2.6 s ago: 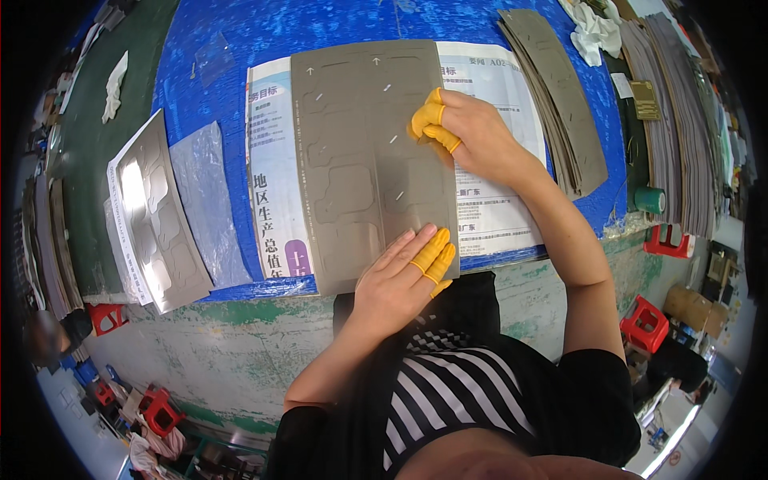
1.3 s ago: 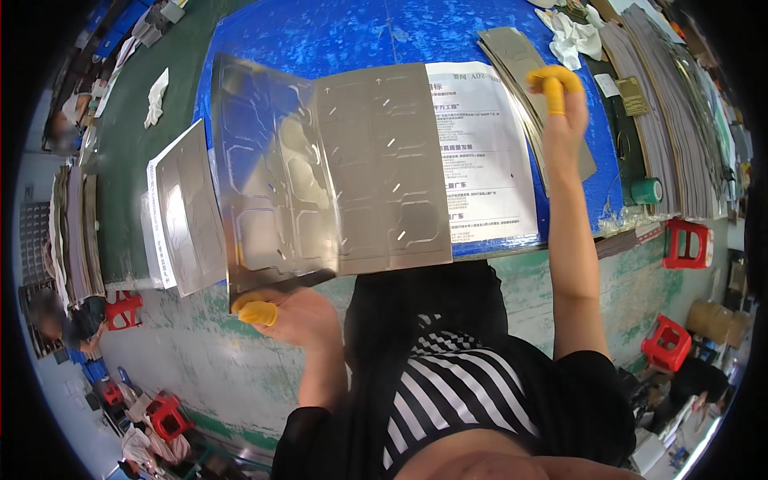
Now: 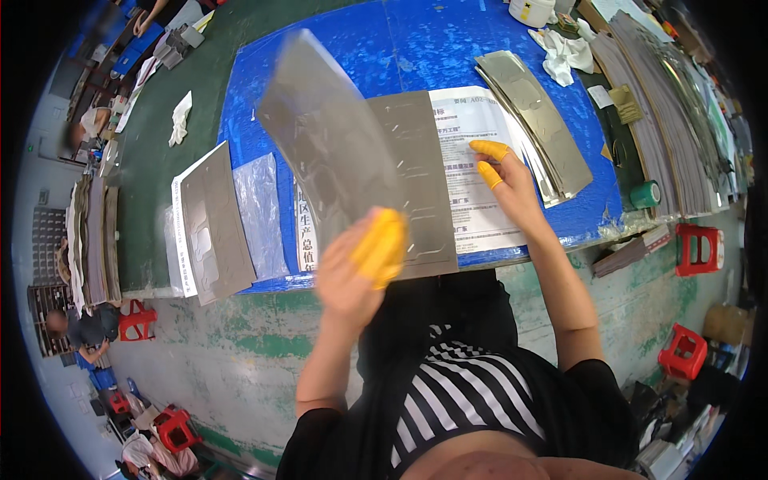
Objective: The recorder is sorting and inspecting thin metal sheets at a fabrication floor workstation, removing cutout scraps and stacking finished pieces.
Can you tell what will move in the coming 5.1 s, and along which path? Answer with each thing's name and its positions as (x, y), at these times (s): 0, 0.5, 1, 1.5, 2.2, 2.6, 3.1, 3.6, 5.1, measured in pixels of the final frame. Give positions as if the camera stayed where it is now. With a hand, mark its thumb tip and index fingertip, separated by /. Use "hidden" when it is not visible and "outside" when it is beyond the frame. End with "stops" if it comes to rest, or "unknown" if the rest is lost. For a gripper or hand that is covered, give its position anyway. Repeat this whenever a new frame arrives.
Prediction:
etched metal sheet with border frame: (330, 150) (387, 184) (387, 185) (398, 190) (418, 208) (417, 198) (424, 213) (413, 195) (428, 206)
left hand: (386, 257)/(381, 233) (438, 265)/(437, 243) (438, 268)/(442, 245) (435, 287)/(439, 263) (385, 207)/(391, 197) (379, 201)/(389, 196) (386, 211)/(398, 202) (373, 204)/(381, 203) (362, 163)/(377, 139)
right hand: (482, 169)/(474, 146) (482, 169)/(475, 150) (481, 165)/(474, 148) (431, 160)/(422, 156) (455, 174)/(442, 175) (451, 174)/(439, 174) (450, 185)/(440, 184) (459, 181)/(453, 176) (477, 123)/(460, 129)

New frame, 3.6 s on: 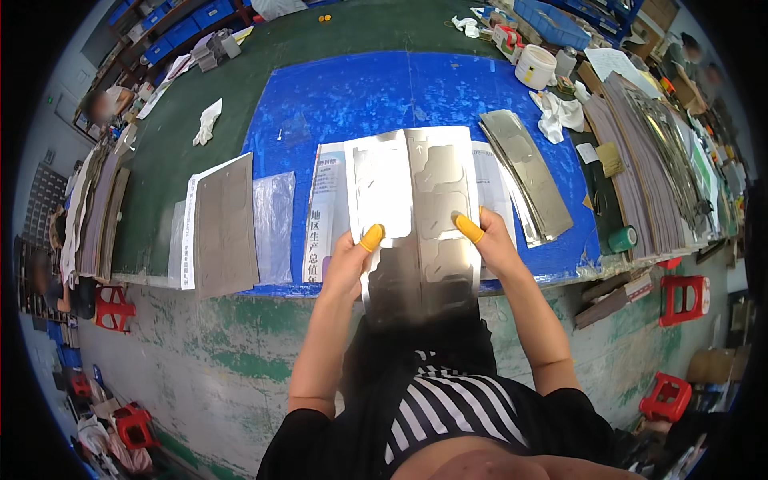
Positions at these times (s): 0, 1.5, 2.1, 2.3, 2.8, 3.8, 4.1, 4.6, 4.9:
etched metal sheet with border frame: (415, 226) (428, 232) (434, 240) (419, 223) (419, 229) (420, 263) stops
left hand: (380, 228)/(386, 230) (380, 187)/(393, 172) (385, 219)/(397, 221) (376, 202)/(384, 202) (375, 218)/(381, 214) (382, 316)/(387, 307) (410, 320)/(421, 315) (407, 314)/(418, 310) (408, 312)/(418, 308)
right hand: (455, 217)/(450, 214) (476, 168)/(461, 172) (471, 160)/(459, 159) (483, 176)/(472, 167) (469, 313)/(461, 317) (468, 318)/(472, 303) (469, 320)/(473, 305) (475, 321)/(473, 313) (480, 318)/(475, 304)

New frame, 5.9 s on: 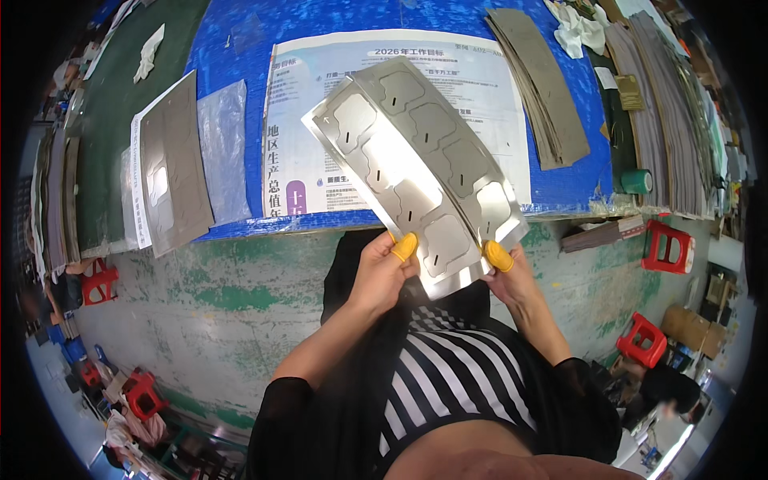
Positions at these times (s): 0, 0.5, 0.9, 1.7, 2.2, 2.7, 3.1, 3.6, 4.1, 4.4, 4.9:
etched metal sheet with border frame: (418, 172) (419, 167) (413, 169) (409, 174) (409, 175) (421, 174) (421, 166) (423, 168) (426, 166) (443, 137) (423, 135)
narrow etched metal strip: hidden hidden (393, 188) (364, 218) (378, 204) (421, 176) (379, 211) (553, 88) (538, 84) (563, 88) (563, 88)
left hand: (405, 241)/(417, 234) (405, 240)/(418, 231) (409, 237)/(420, 220) (413, 230)/(414, 202) (417, 225)/(419, 197) (411, 224)/(412, 193) (403, 222)/(406, 196) (394, 219)/(400, 195) (396, 219)/(399, 195) (419, 223)/(432, 198) (327, 169)/(316, 133)
right hand: (481, 239)/(480, 237) (506, 248)/(497, 271) (430, 182)/(426, 159) (429, 247)/(413, 218) (438, 216)/(424, 192) (451, 183)/(441, 163) (430, 219)/(417, 197) (572, 96)/(567, 82) (557, 83)/(561, 67) (504, 74)/(485, 57) (485, 77)/(468, 67)

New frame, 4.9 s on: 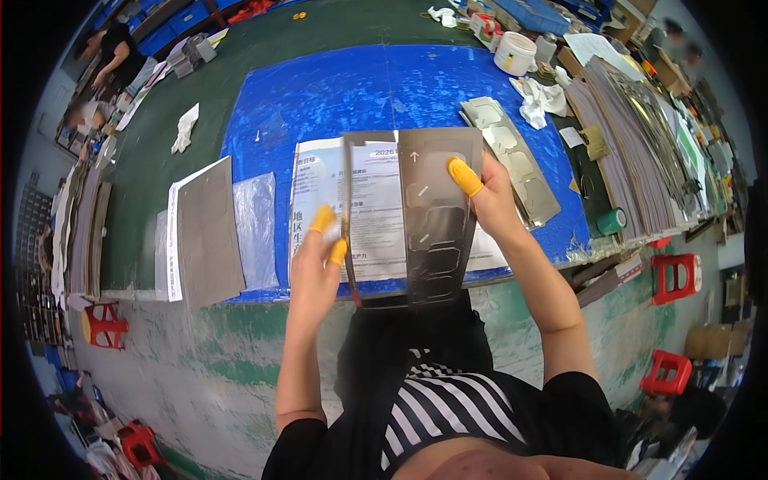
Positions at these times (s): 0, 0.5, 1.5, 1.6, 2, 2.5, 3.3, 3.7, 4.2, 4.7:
etched metal sheet with border frame: (408, 218) (401, 250) (403, 257) (406, 253) (402, 258) (401, 254) (402, 214) (404, 208) (404, 205) (404, 220)
left hand: (338, 249)/(330, 221) (377, 207)/(371, 191) (378, 202)/(377, 190) (385, 208)/(386, 196) (379, 198)/(378, 187) (388, 211)/(387, 196) (367, 166)/(351, 130) (405, 250)/(405, 241) (389, 242)/(394, 234) (404, 251)/(409, 243)
right hand: (447, 168)/(437, 161) (441, 201)/(436, 198) (441, 205)/(449, 212) (442, 200)/(449, 209) (438, 213)/(441, 214) (444, 215)/(444, 220) (466, 219)/(452, 214) (464, 210)/(451, 208) (454, 217)/(445, 214) (455, 213)/(445, 212)

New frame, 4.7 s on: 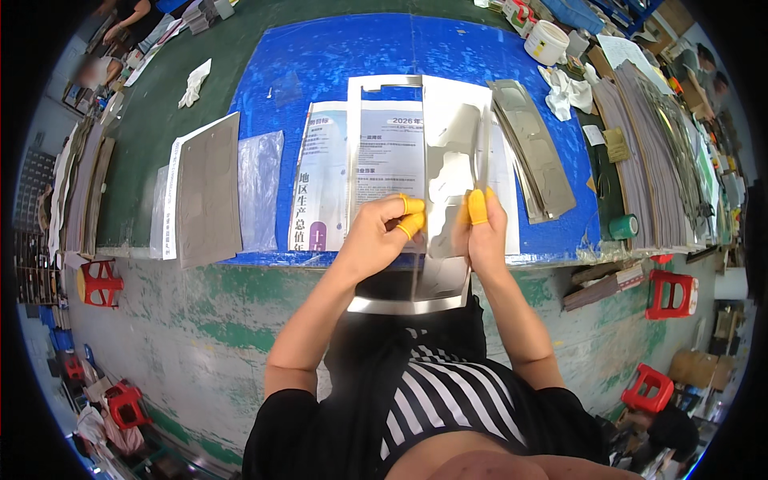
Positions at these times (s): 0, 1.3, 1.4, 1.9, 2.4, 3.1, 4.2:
etched metal sheet with border frame: (420, 192) (408, 188) (420, 198) (397, 189) (391, 179) (385, 147) (477, 103)
narrow etched metal strip: hidden (441, 189) (440, 192) (436, 190) (418, 180) (393, 147) (204, 219)
left hand: (417, 224)/(423, 217) (435, 217)/(427, 210) (427, 207)/(422, 202) (426, 208)/(424, 198) (408, 196)/(407, 189) (392, 191)/(395, 178) (221, 218)/(236, 190)
right hand: (474, 192)/(464, 190) (467, 199)/(462, 213) (467, 206)/(461, 221) (465, 193)/(462, 214) (453, 189)/(453, 206) (459, 160)/(449, 177) (544, 94)/(498, 86)

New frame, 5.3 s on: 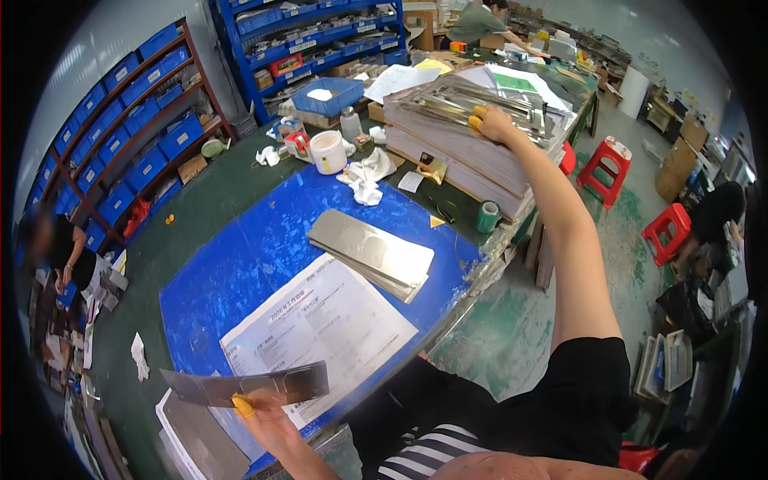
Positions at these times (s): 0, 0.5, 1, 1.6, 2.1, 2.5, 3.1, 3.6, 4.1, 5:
etched metal sheet with border frame: (480, 110) (464, 116) (464, 116) hidden hidden hidden hidden hidden hidden hidden
narrow etched metal strip: (246, 386) (315, 336) (360, 244) (360, 254) stops
shiny etched metal sheet: (204, 442) (204, 442) (204, 442) (204, 442) (204, 442) (204, 438) (198, 430) (193, 431) (255, 375) (277, 363)
left hand: (240, 403)/(243, 391) (307, 355)/(306, 348) (343, 357)/(336, 343) (334, 373)/(324, 359) (257, 454)/(225, 450) (242, 460)/(226, 451) (210, 463)/(209, 458) (195, 464)/(194, 454) (213, 453)/(209, 433) (252, 431)/(243, 418)
right hand: (475, 123)/(476, 114) (348, 324)/(332, 314) (374, 227)/(365, 218) (365, 249)/(353, 233) (324, 287)/(303, 274) (324, 298)/(309, 289) (326, 297)/(313, 291) (327, 297)/(313, 292) (317, 290)/(302, 295) (323, 291)/(316, 280)

